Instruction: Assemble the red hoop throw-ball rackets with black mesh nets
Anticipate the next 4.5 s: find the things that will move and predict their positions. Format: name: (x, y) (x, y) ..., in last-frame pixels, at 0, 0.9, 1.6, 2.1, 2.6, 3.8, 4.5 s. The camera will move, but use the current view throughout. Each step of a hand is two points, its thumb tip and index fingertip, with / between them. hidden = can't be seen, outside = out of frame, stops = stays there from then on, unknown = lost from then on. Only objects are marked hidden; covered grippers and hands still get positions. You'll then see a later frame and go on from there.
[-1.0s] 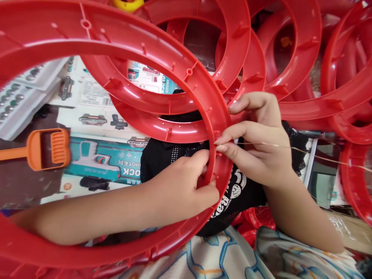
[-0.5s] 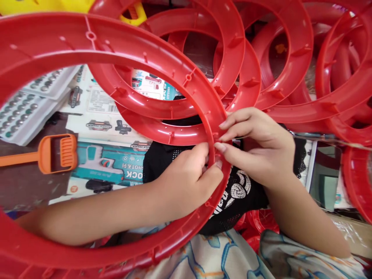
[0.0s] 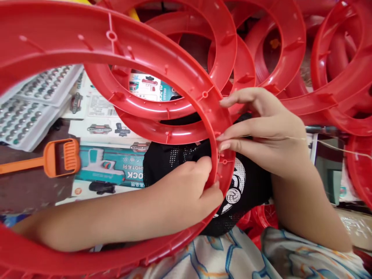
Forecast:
red plastic racket hoop: (102, 141) (105, 140) (119, 150) (118, 150) (116, 149) (116, 151) (116, 153)
thin LED light wire: (296, 139) (317, 150) (326, 135) (334, 127) (320, 144) (328, 143) (327, 153)
left hand: (217, 184)/(215, 181) (226, 162)/(225, 150) (226, 179)/(227, 161) (229, 167)/(228, 145) unknown
right hand: (217, 144)/(219, 142) (226, 146)/(227, 149) (230, 138)/(230, 141) (231, 140)/(239, 135) (228, 145)/(235, 143) (237, 140)/(235, 146) (233, 139)/(233, 143)

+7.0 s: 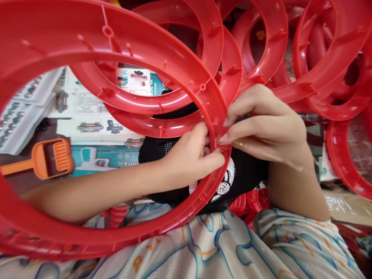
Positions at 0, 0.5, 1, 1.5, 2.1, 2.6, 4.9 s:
red plastic racket hoop: (102, 130) (106, 134) (121, 135) (127, 129) (130, 130) (118, 142) (108, 131)
thin LED light wire: (279, 159) (285, 161) (288, 161) (271, 177) (271, 149) (280, 158) hidden
left hand: (221, 155)/(221, 136) (222, 154)/(221, 135) (220, 155)/(221, 139) (218, 154)/(218, 141) (222, 149)/(223, 141) (216, 151)/(217, 143) (231, 151)/(221, 144)
right hand: (225, 135)/(222, 140) (225, 141)/(229, 141) (227, 138)/(219, 142) (227, 142)/(222, 135) (220, 141)/(222, 143) (225, 139)/(219, 144) unknown

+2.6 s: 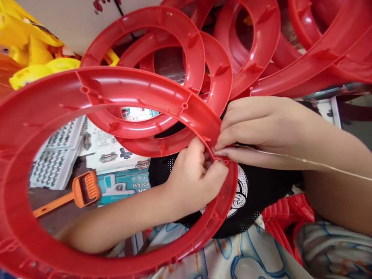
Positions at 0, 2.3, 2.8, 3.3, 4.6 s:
red plastic racket hoop: (113, 172) (116, 159) (117, 161) (119, 158) (123, 159)
thin LED light wire: (296, 159) hidden hidden (283, 136) (260, 77)
left hand: (220, 158)/(219, 150) (235, 157)/(224, 150) (234, 158)/(222, 150) (229, 157)/(226, 148) (233, 161)/(228, 150)

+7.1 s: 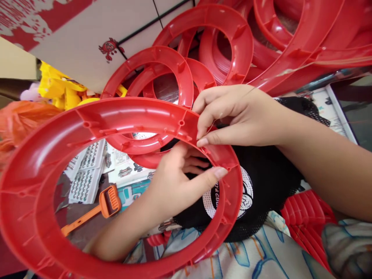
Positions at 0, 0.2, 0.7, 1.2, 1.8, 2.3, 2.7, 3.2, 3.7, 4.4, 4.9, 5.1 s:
red plastic racket hoop: (122, 190) (135, 187) (126, 190) (122, 191) (124, 192) (115, 194) (116, 193) (118, 193) (115, 194) (122, 192) (127, 193) (123, 196)
thin LED light wire: (273, 78) (273, 73) (270, 94) (261, 112) (267, 101) (273, 109) (263, 78) (270, 99) (266, 138) (259, 121) (237, 108) (235, 108)
left hand: (223, 165)/(206, 149) (226, 147)/(208, 131) (223, 162)/(210, 145) (219, 160)/(204, 147) (237, 172)/(221, 157) (221, 164)/(210, 153) unknown
right hand: (199, 140)/(199, 141) (199, 132)/(200, 134) (199, 136)/(201, 137) (198, 136)/(197, 135) (198, 142)/(200, 142) (197, 143)/(197, 149) (200, 143)/(204, 147) (198, 141)/(203, 143) (202, 148)/(197, 153) (205, 147)/(207, 152) (199, 138)/(200, 141) (197, 138)/(200, 137)

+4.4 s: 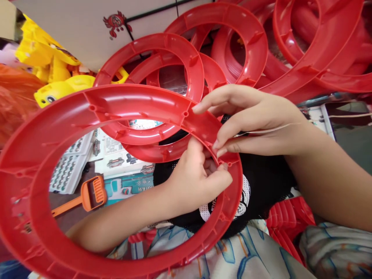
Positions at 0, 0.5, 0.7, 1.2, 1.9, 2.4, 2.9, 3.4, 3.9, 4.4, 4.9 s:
red plastic racket hoop: (121, 184) (127, 186) (123, 189) (113, 187) (123, 190) (123, 190) (123, 189) (124, 192) (125, 185) stops
thin LED light wire: (282, 126) (256, 111) (256, 111) (255, 110) (261, 116) (264, 122) (263, 126) (271, 134) (277, 136) (272, 129) (271, 119)
left hand: (228, 166)/(218, 146) (238, 166)/(224, 148) (237, 153)/(221, 138) (220, 160)/(213, 148) (236, 180)/(226, 161) (228, 164)/(217, 148) (224, 165)/(216, 149) (227, 169)/(223, 150) (229, 158)/(212, 139) (226, 162)/(212, 145) (226, 166)/(212, 145)
right hand: (219, 147)/(219, 152) (210, 137)/(211, 140) (210, 136)/(212, 136) (207, 142)/(205, 142) (213, 148)/(213, 151) (210, 153)/(211, 153) (209, 151)/(212, 152) (218, 144)/(219, 156) (219, 145)/(222, 156) (218, 152)/(218, 157) (208, 143)/(209, 143)

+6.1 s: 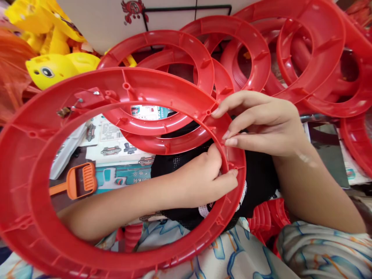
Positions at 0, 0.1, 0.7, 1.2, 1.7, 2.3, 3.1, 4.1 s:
red plastic racket hoop: (125, 174) (126, 175) (125, 185) (121, 187) (122, 184) (127, 190) (134, 190) (131, 186)
thin LED light wire: (294, 151) (294, 142) (302, 154) (284, 175) (323, 144) (289, 132) (294, 144) (307, 150)
left hand: (238, 171)/(230, 163) (239, 172)/(231, 163) (246, 177)/(232, 165) (238, 152)/(234, 140) (233, 158)/(230, 147) (247, 167)/(235, 155) (235, 161)/(226, 152) (239, 163)/(233, 156)
right hand: (226, 143)/(227, 140) (227, 147)/(228, 143) (226, 147)/(227, 145) (221, 149)/(222, 145) (218, 147)/(222, 139) (216, 145)/(219, 138) (225, 151)/(228, 150) (227, 144)/(229, 154)

